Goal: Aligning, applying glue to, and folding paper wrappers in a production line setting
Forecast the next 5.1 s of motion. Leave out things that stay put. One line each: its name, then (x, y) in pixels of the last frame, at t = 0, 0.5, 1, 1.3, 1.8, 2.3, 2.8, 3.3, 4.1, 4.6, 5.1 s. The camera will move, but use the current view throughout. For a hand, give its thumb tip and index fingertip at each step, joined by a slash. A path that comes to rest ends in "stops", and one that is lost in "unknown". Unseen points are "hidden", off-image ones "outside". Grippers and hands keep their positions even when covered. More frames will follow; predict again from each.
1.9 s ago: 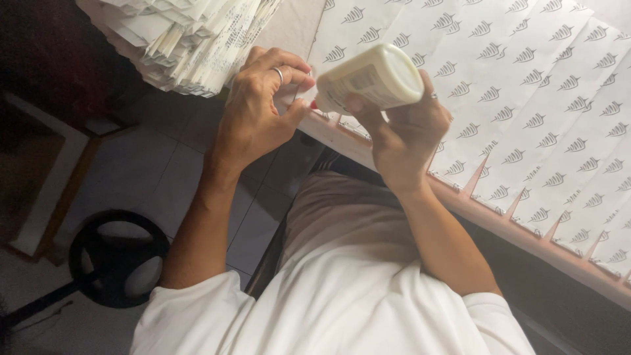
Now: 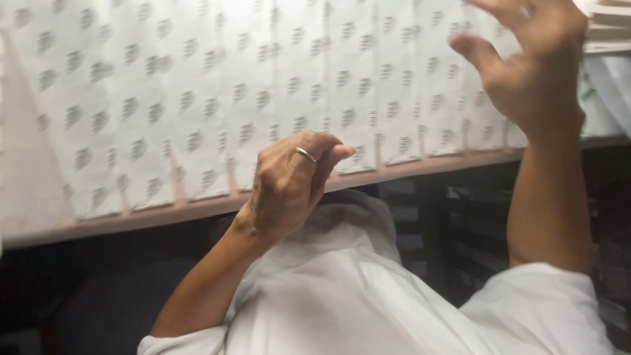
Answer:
white printed paper wrapper: hidden (518, 51) (528, 54) (527, 54) (529, 56) (528, 63) (529, 65) (527, 66) stops
left hand: (346, 149)/(333, 153) (532, 162)/(521, 151) (494, 142)/(529, 133) (495, 137)/(524, 132) (493, 140)/(503, 153) (510, 141)/(513, 152) (504, 139)/(512, 138) (492, 143)/(518, 135) (488, 143)/(518, 129) (492, 145)/(523, 128) (483, 145)/(511, 135)
right hand: (468, 50)/(495, 11) (541, 138)/(559, 121) (546, 133)/(556, 124) (550, 130)/(558, 126) (549, 131)/(560, 126) (549, 134)/(550, 134) (556, 126)/(557, 130) (554, 123)/(571, 120) (549, 123)/(565, 118) (555, 127)/(564, 118) (535, 136)/(550, 125)

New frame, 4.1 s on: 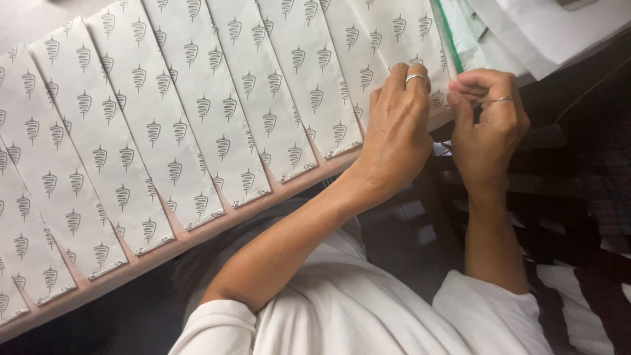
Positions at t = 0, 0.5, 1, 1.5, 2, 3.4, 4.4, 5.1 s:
left hand: (399, 122)/(423, 101) (404, 123)/(427, 98) (377, 135)/(396, 119) (345, 134)/(372, 126) (351, 133)/(359, 148) (382, 134)/(373, 127) (372, 155)/(380, 138) (316, 157)/(309, 172)
right hand: (449, 87)/(461, 80) (456, 90)/(459, 79) (427, 111)/(438, 95) (398, 121)/(403, 111) (402, 121)/(404, 116) (394, 107)/(405, 108) (401, 104)/(399, 106) (347, 145)/(345, 140)

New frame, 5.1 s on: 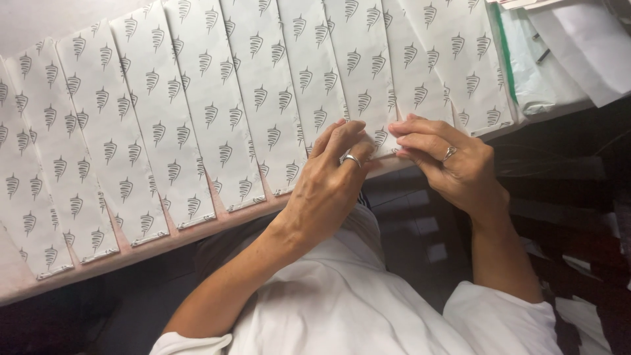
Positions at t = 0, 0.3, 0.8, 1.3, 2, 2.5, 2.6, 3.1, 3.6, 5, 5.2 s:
left hand: (368, 154)/(359, 169) (357, 154)/(366, 155) (357, 152)/(364, 158) (354, 160)/(363, 160) (362, 155)/(357, 161) (376, 155)/(368, 148) (373, 157)/(367, 144) (354, 164)/(366, 159) (318, 175)/(321, 167) (321, 176)/(317, 180) (319, 176)/(315, 179)
right hand: (398, 147)/(398, 142) (399, 151)/(400, 138) (400, 146)/(398, 142) (405, 151)/(399, 149) (390, 145)/(403, 148) (395, 134)/(402, 138) (396, 135)/(402, 139) (392, 131)/(399, 132) (346, 168)/(339, 157) (339, 169)/(349, 169) (332, 167)/(346, 158)

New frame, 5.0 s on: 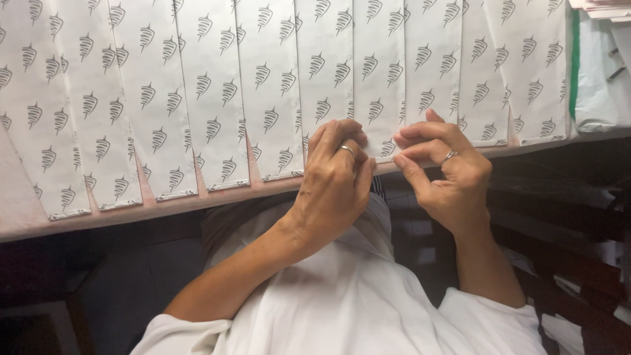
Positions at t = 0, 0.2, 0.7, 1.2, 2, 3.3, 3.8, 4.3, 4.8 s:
white printed paper wrapper: (326, 71) (326, 71) (326, 71) (326, 71) (326, 72) (326, 78) (325, 77) (320, 79) (317, 80)
left hand: (366, 159)/(361, 162) (363, 159)/(360, 161) (384, 156)/(375, 152) (358, 158)/(368, 155) (311, 170)/(312, 170) (314, 168)/(310, 169) (320, 161)/(312, 155) (301, 171)/(311, 167) (257, 182)/(258, 178)
right hand: (390, 155)/(401, 156) (383, 152)/(401, 144) (400, 141)/(405, 139) (387, 144)/(402, 136) (350, 164)/(342, 158) (328, 162)/(342, 154) (342, 159)/(342, 154) (343, 154)/(340, 149) (295, 176)/(283, 168)

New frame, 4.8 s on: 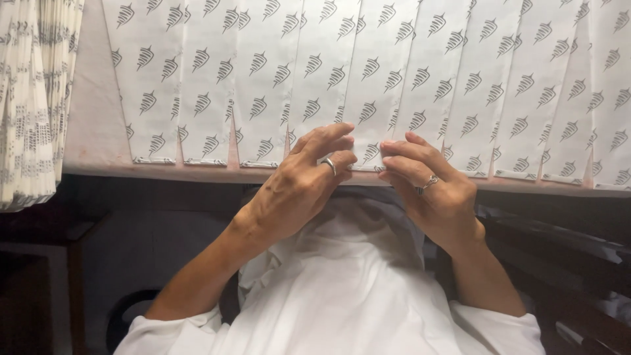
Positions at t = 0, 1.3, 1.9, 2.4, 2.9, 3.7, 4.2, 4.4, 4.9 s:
white printed paper wrapper: (378, 76) (374, 83) (374, 83) (373, 85) (371, 84) (312, 79) hidden hidden hidden
left hand: (347, 169)/(353, 165) (349, 166)/(343, 175) (349, 167)/(345, 168) (358, 163)/(350, 148) (344, 165)/(347, 155) (304, 172)/(313, 165) (287, 167)/(287, 157) (286, 166)/(287, 162) (290, 170)/(289, 174)
right hand: (383, 171)/(381, 161) (382, 169)/(382, 174) (374, 163)/(383, 163) (376, 165)/(378, 161) (365, 161)/(376, 152) (360, 163)/(350, 154) (319, 169)/(314, 158) (320, 168)/(314, 158) (329, 170)/(320, 169)

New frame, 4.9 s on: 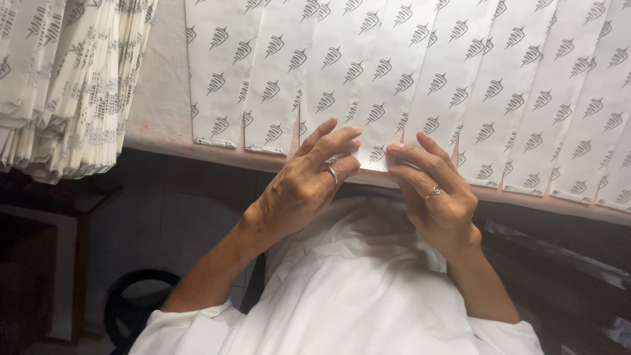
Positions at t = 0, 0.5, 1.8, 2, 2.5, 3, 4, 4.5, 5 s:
left hand: (353, 168)/(353, 171) (361, 161)/(353, 166) (356, 152)/(355, 151) (352, 151)/(356, 150) (356, 160)/(360, 153) (300, 162)/(309, 148) (292, 156)/(293, 161) (298, 150)/(293, 159) (301, 152)/(293, 154)
right hand: (392, 171)/(387, 169) (388, 167)/(391, 172) (391, 192)/(376, 186) (407, 198)/(391, 199) (412, 193)/(394, 198) (336, 171)/(335, 160) (337, 158)/(335, 162) (334, 153)/(336, 166) (336, 177)/(318, 176)

